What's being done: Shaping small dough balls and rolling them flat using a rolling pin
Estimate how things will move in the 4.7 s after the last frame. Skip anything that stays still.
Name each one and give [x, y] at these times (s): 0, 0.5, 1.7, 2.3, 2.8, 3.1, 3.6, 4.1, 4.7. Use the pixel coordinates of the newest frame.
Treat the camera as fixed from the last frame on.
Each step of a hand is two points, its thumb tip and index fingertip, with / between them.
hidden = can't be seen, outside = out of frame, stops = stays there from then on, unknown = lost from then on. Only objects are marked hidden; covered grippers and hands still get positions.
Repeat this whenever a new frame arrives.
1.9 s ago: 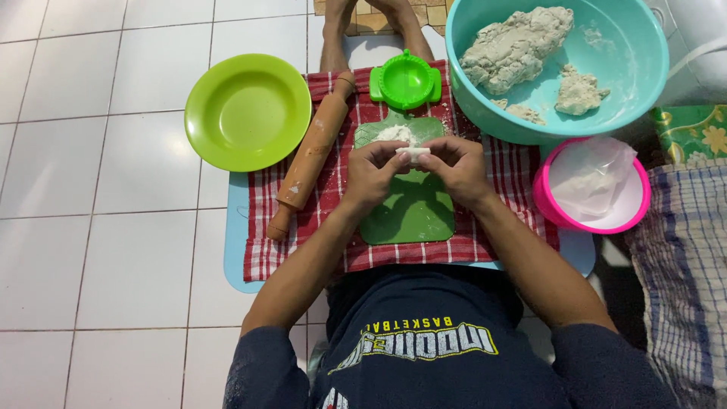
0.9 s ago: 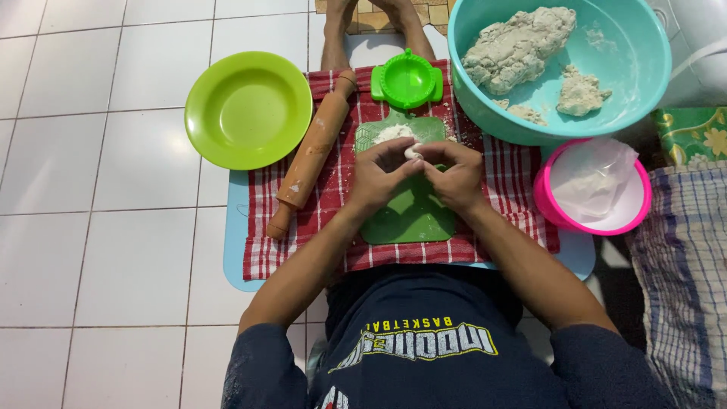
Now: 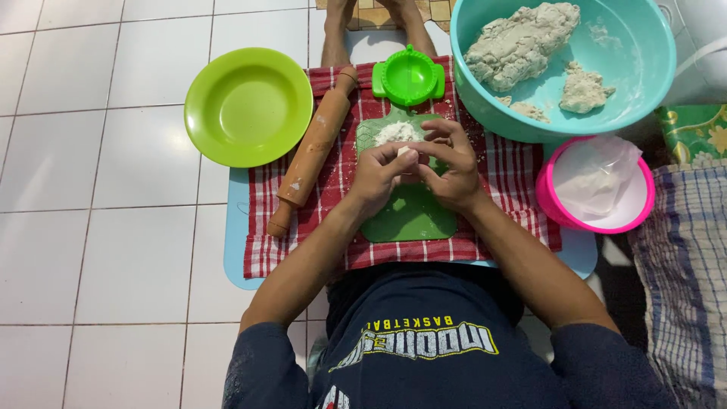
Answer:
small piece of white dough: [406, 153] [410, 160] [414, 149] [411, 157] [413, 150] [418, 156] [422, 165] [415, 156] [424, 153]
left hand: [417, 150]/[420, 147] [408, 145]/[417, 148] [415, 154]/[408, 141] [410, 148]/[408, 144] [409, 148]/[412, 128] [418, 153]/[417, 140] [418, 154]/[418, 151] stops
right hand: [410, 160]/[410, 141] [408, 166]/[409, 144] [418, 153]/[417, 138] [417, 154]/[419, 137] [419, 152]/[418, 135] [418, 149]/[417, 142] [424, 156]/[423, 149] [421, 147]/[420, 140] [417, 158]/[419, 156]

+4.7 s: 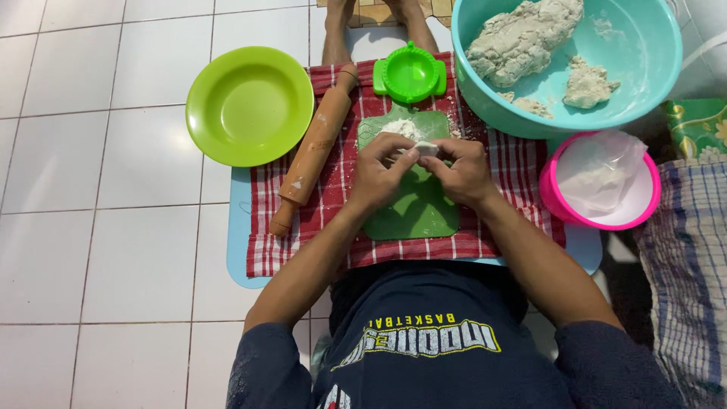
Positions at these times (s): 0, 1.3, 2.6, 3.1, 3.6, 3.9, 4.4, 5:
small piece of white dough: [425, 150] [417, 150] [415, 156] [414, 173] [419, 170] [418, 156] [415, 174] [408, 183]
left hand: [416, 150]/[416, 145] [423, 153]/[413, 159] [413, 147]/[412, 154] [420, 152]/[414, 157] [419, 147]/[414, 160] [420, 157]/[417, 152] [420, 163]/[416, 165] [357, 148]/[328, 133]
right hand: [418, 156]/[420, 154] [426, 143]/[423, 160] [416, 163]/[419, 172] [414, 169]/[417, 177] [413, 177]/[419, 185] [423, 162]/[429, 178] [422, 164]/[421, 165] [414, 174]/[411, 166]

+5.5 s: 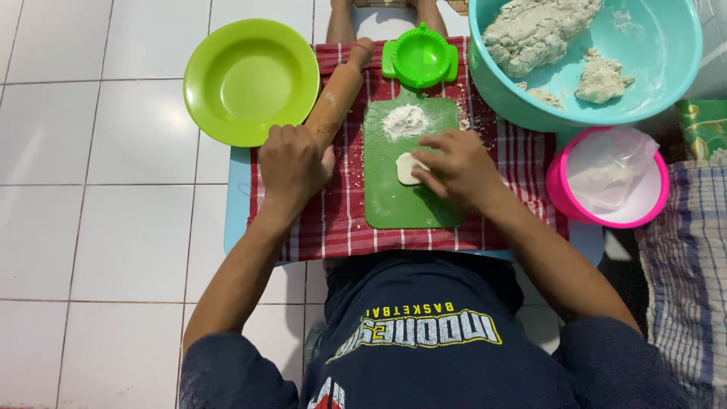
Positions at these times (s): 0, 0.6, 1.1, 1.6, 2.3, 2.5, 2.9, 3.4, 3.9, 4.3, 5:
small piece of white dough: [410, 168] [415, 164] [415, 164] [420, 179] [418, 147] [420, 169] [420, 177] [411, 177] stops
wooden rolling pin: [318, 125] [390, 149] [397, 174] [399, 195] [397, 142] [396, 156] [398, 192] stops
left hand: [331, 152]/[302, 147] [396, 159]/[378, 138] [415, 197]/[380, 145] [424, 247]/[377, 182] [399, 120]/[372, 111] [406, 156]/[375, 132] [399, 210]/[387, 173] [396, 207]/[392, 173] stops
right hand: [415, 169]/[414, 158] [422, 125]/[440, 93] [435, 169]/[444, 146] [433, 214]/[455, 173] [435, 108]/[440, 82] [436, 135]/[441, 105] [437, 206]/[448, 164] [407, 177]/[395, 178] [409, 170]/[401, 169] [411, 174]/[403, 172] [417, 179]/[401, 171]

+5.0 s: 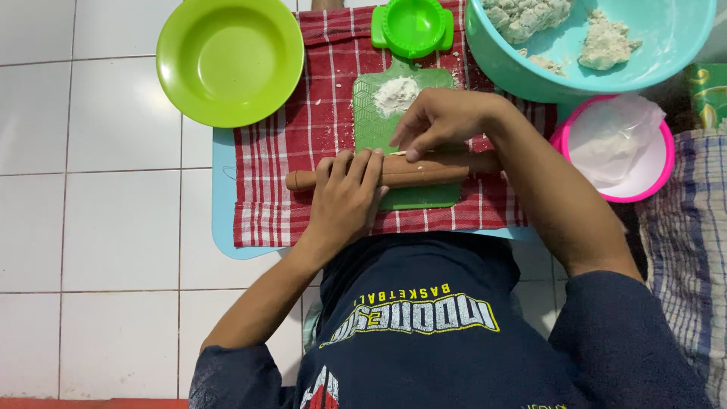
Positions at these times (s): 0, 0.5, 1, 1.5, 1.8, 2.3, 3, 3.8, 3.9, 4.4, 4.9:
small piece of white dough: [399, 153] [400, 153] [405, 146] [404, 144] [400, 137] [390, 121] [408, 133] [407, 163] stops
wooden rolling pin: [392, 172] [392, 171] [392, 171] [390, 173] [388, 152] [374, 100] [360, 87] [385, 131] [385, 131] [385, 146] [383, 137]
left hand: [385, 186]/[381, 150] [385, 186]/[382, 150] [385, 186]/[382, 149] [395, 191]/[380, 156] [381, 175]/[367, 138] [346, 131]/[355, 125] [338, 120]/[340, 115] [384, 152]/[374, 116] [384, 153]/[373, 118] [394, 147]/[364, 119] [394, 121]/[365, 96]
right hand: [407, 157]/[391, 149] [407, 152]/[399, 154] [400, 135]/[400, 141] [401, 128]/[404, 130] [430, 69]/[434, 58] [411, 132]/[428, 99] [411, 136]/[409, 136] [429, 103]/[433, 92] [425, 97]/[435, 79] [414, 151]/[433, 112] [425, 115]/[435, 79]

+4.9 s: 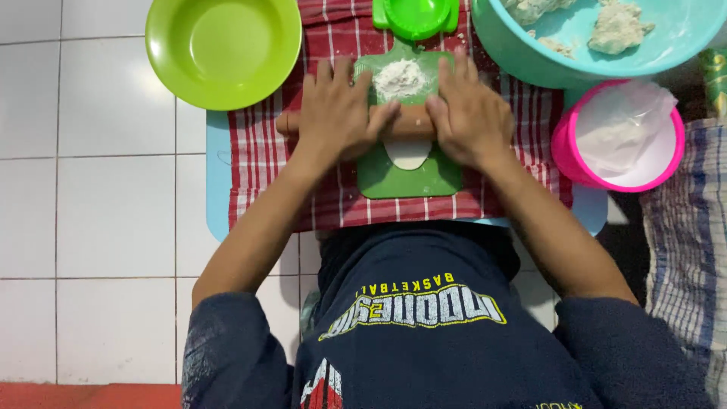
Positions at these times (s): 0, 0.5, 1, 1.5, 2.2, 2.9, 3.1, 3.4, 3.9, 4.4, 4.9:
small piece of white dough: [408, 151] [408, 151] [408, 151] [408, 151] [408, 151] [401, 139] [400, 140] [399, 139] [404, 131] [410, 131] [409, 113]
wooden rolling pin: [384, 122] [384, 132] [377, 155] [383, 139] [384, 136] [384, 159] [383, 158] [382, 158] [384, 158] [388, 165] [371, 143]
left hand: [396, 104]/[366, 77] [400, 130]/[369, 82] [391, 190]/[347, 119] [409, 154]/[362, 104] [405, 155]/[366, 103] [383, 174]/[377, 136] [383, 175]/[377, 135] [383, 173]/[377, 134] [383, 174]/[377, 134] [381, 164]/[383, 152] [345, 142]/[341, 122]
right hand: [429, 98]/[440, 60] [430, 105]/[441, 63] [413, 181]/[435, 133] [423, 121]/[434, 73] [424, 125]/[435, 87] [417, 150]/[407, 146] [416, 144]/[408, 142] [411, 147]/[408, 143] [403, 132]/[399, 130] [406, 113]/[406, 112] [408, 100]/[409, 101]

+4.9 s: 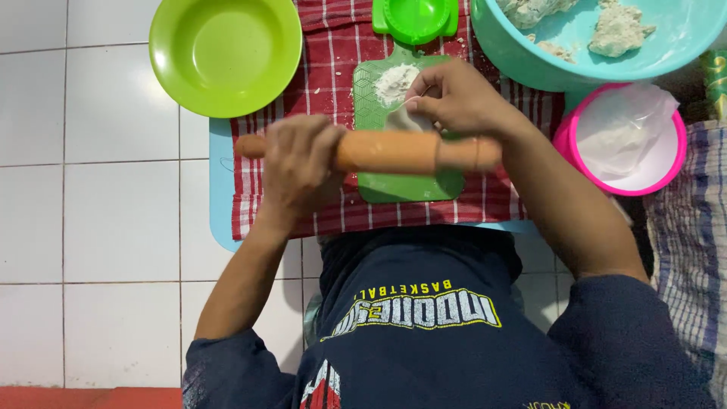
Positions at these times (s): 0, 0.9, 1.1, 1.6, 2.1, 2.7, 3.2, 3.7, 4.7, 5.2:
small piece of white dough: [407, 120] [405, 147] [405, 147] [402, 115] [402, 121] [405, 138] [409, 136] [404, 126] [409, 123] [409, 123]
wooden rolling pin: [369, 151] [381, 121] [381, 123] [378, 113] [389, 145] [387, 155] [387, 155] [387, 153] [385, 151] [369, 101]
left hand: [343, 150]/[339, 131] [390, 142]/[372, 108] [396, 123]/[359, 118] [389, 88]/[366, 67] [410, 176]/[375, 117] [392, 175]/[376, 135] [411, 160]/[403, 147] [404, 126]/[398, 131] [403, 162]/[391, 143] [371, 125]/[363, 102]
right hand: [406, 107]/[407, 108] [418, 90]/[428, 61] [415, 94]/[433, 68] [413, 67]/[430, 22] [431, 143]/[445, 87] [430, 158]/[440, 115] [422, 137]/[415, 133] [414, 128]/[409, 130] [434, 107]/[440, 106] [437, 115]/[450, 77]

